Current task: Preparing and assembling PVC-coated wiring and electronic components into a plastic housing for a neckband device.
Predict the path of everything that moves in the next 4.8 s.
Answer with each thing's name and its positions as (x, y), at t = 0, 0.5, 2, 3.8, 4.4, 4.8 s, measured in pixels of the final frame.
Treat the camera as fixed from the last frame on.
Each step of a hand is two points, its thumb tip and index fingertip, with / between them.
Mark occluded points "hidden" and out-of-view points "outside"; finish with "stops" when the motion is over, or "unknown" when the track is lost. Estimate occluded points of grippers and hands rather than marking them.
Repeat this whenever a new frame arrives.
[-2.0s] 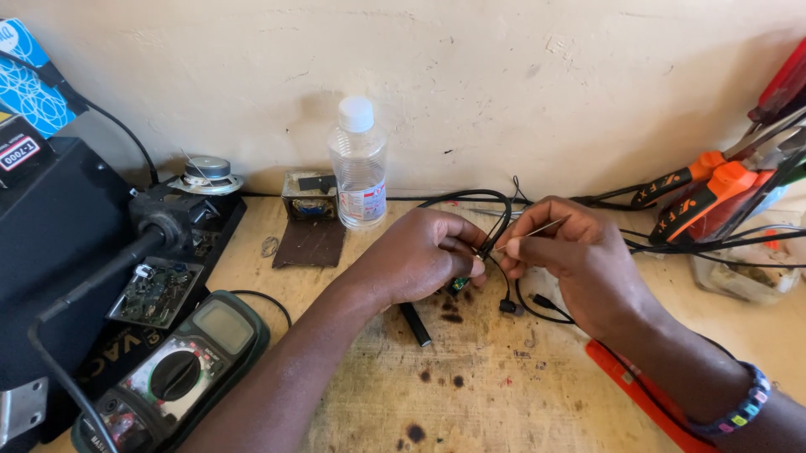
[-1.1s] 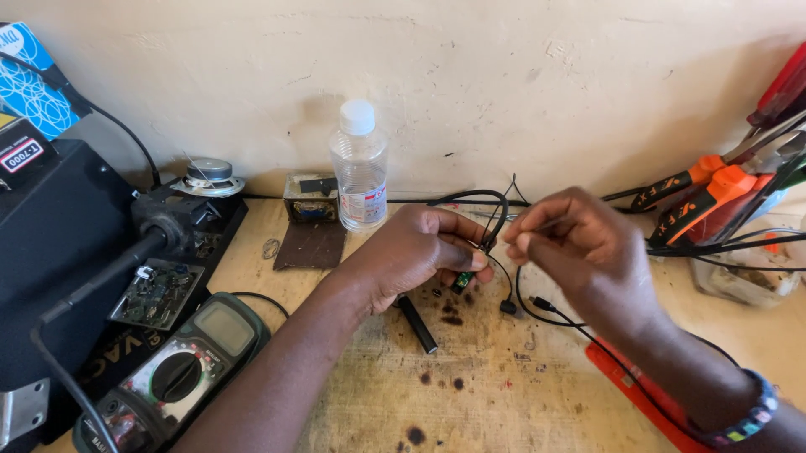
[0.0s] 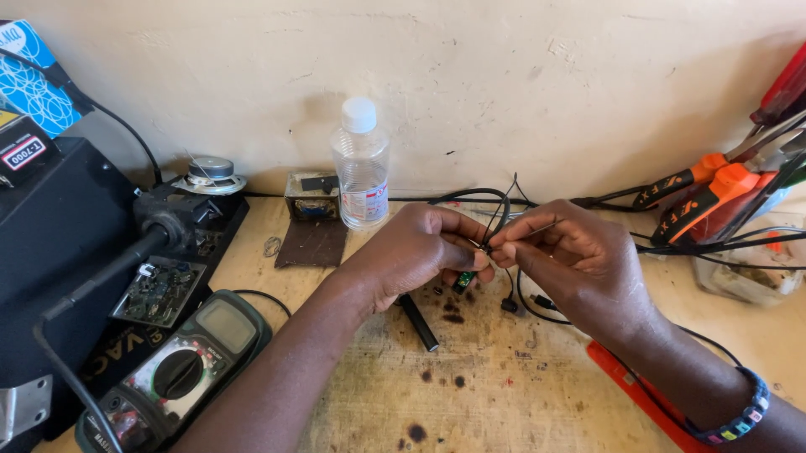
thin metal needle: (531, 234) (527, 237) (543, 212) hidden hidden hidden
right hand: (502, 249)/(499, 244) (506, 245)/(507, 241) (534, 239)/(525, 218) (731, 143)/(728, 150) unknown

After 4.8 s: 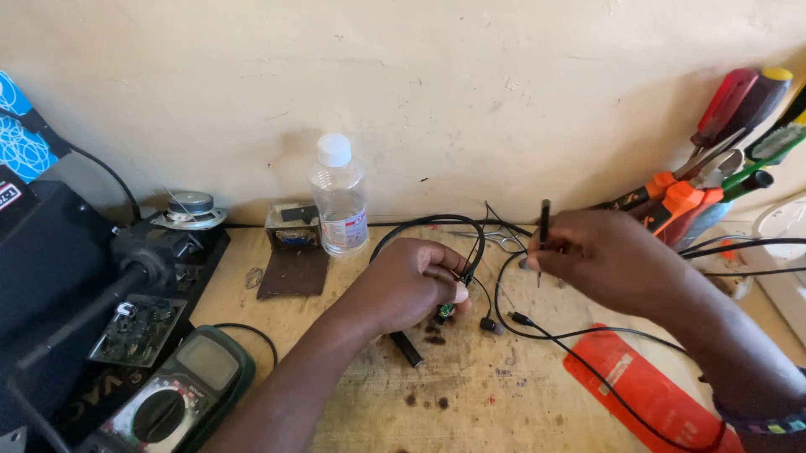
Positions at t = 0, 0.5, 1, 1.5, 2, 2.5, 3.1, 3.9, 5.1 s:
metal tweezers: (543, 237) (532, 233) (530, 236) (530, 237) (527, 238) (521, 247) (527, 241) (524, 244) hidden
left hand: (464, 292)/(467, 272) (462, 289)/(476, 280) (462, 290)/(479, 281) (462, 291)/(479, 284) (461, 293)/(479, 285) (461, 292)/(478, 285) (461, 292)/(478, 287) (456, 291)/(479, 287) (464, 293)/(470, 280)
right hand: (533, 249)/(531, 254) (490, 268)/(492, 258) (486, 269)/(488, 262) (487, 268)/(489, 263) (483, 267)/(483, 263) (480, 272)/(479, 267) (481, 271)/(483, 263) (481, 270)/(480, 268) (499, 248)/(472, 229)

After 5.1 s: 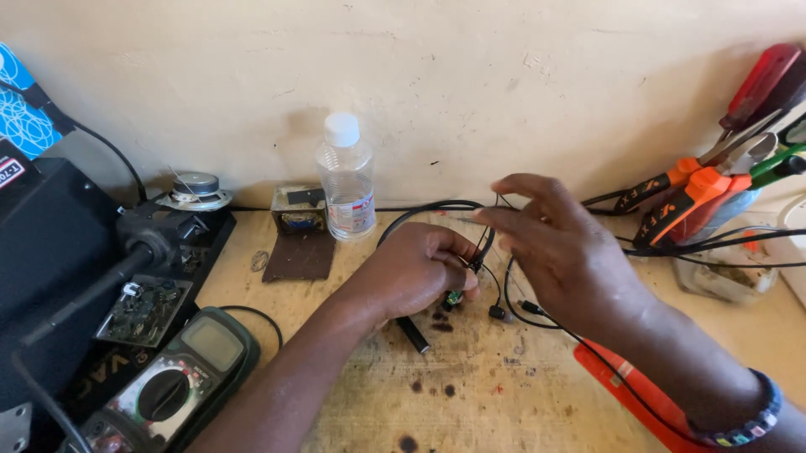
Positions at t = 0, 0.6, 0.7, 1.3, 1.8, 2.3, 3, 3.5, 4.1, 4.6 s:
left hand: (474, 280)/(480, 267) (467, 280)/(489, 271) (470, 282)/(489, 272) (470, 280)/(487, 270) (478, 281)/(484, 264) (477, 281)/(483, 265) (481, 275)/(486, 242) (489, 273)/(496, 247) (486, 269)/(492, 249) (489, 276)/(489, 246)
right hand: (512, 235)/(484, 214) (492, 250)/(484, 251) (495, 253)/(486, 257) (501, 268)/(489, 279) (491, 267)/(486, 273) (487, 266)/(483, 272) (487, 263)/(491, 270) (499, 267)/(495, 264) (508, 256)/(503, 248) (432, 360)/(409, 348)

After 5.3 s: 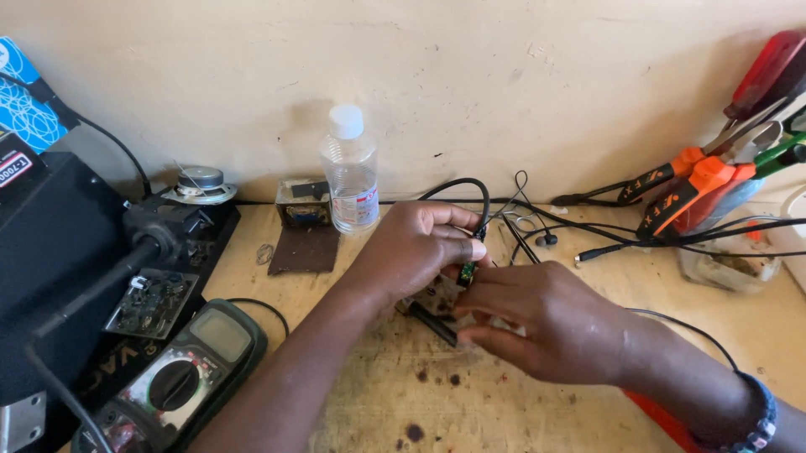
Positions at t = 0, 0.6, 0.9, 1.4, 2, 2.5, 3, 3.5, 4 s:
small black plastic housing cover: hidden hidden hidden hidden hidden (468, 293) (517, 230) (515, 266) (525, 253)
right hand: (462, 337)/(460, 321) (476, 317)/(431, 299) (478, 326)/(424, 289) (473, 332)/(425, 299) (472, 320)/(432, 288) (478, 298)/(462, 298) (521, 226)/(504, 189) (517, 259)/(499, 247) (532, 241)/(508, 220)

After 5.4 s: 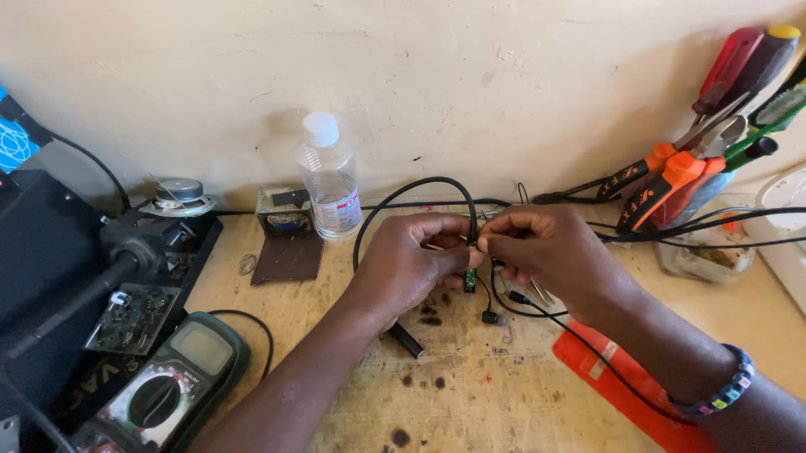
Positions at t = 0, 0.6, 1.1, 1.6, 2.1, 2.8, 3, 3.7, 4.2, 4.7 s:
black neckband earphones with green circuit board: (445, 180) (437, 176) (439, 168) (432, 165) (433, 165) (425, 158) stops
small black plastic housing cover: (492, 252) (491, 251) (491, 238) (494, 234) (494, 233) (494, 231) (479, 241) (476, 244) stops
left hand: (477, 256)/(479, 227) (482, 253)/(477, 224) (484, 255)/(475, 226) (476, 260)/(468, 237) (479, 253)/(471, 233) (477, 241)/(467, 232) (472, 237)/(466, 225) (470, 239)/(462, 221) (473, 240)/(464, 221) (474, 241)/(471, 225)
right hand: (480, 244)/(478, 240) (478, 244)/(480, 236) (486, 241)/(491, 232) (481, 237)/(491, 229) (480, 237)/(489, 232) (489, 249)/(497, 225) (481, 268)/(483, 229) (483, 265)/(474, 230) (480, 262)/(466, 229) (483, 262)/(468, 223)

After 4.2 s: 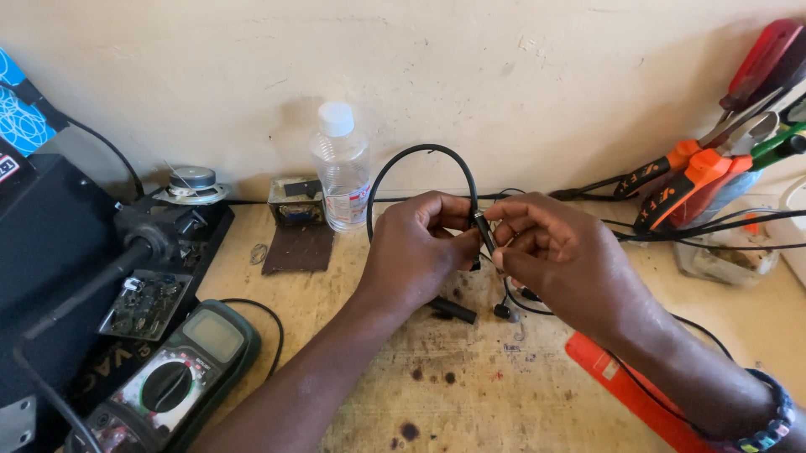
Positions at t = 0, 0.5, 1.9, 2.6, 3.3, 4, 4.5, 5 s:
left hand: (488, 235)/(479, 216) (489, 237)/(485, 220) (487, 233)/(484, 219) (488, 236)/(485, 220) (486, 234)/(481, 215) (488, 236)/(486, 223) (479, 241)/(483, 215) (468, 238)/(482, 209)

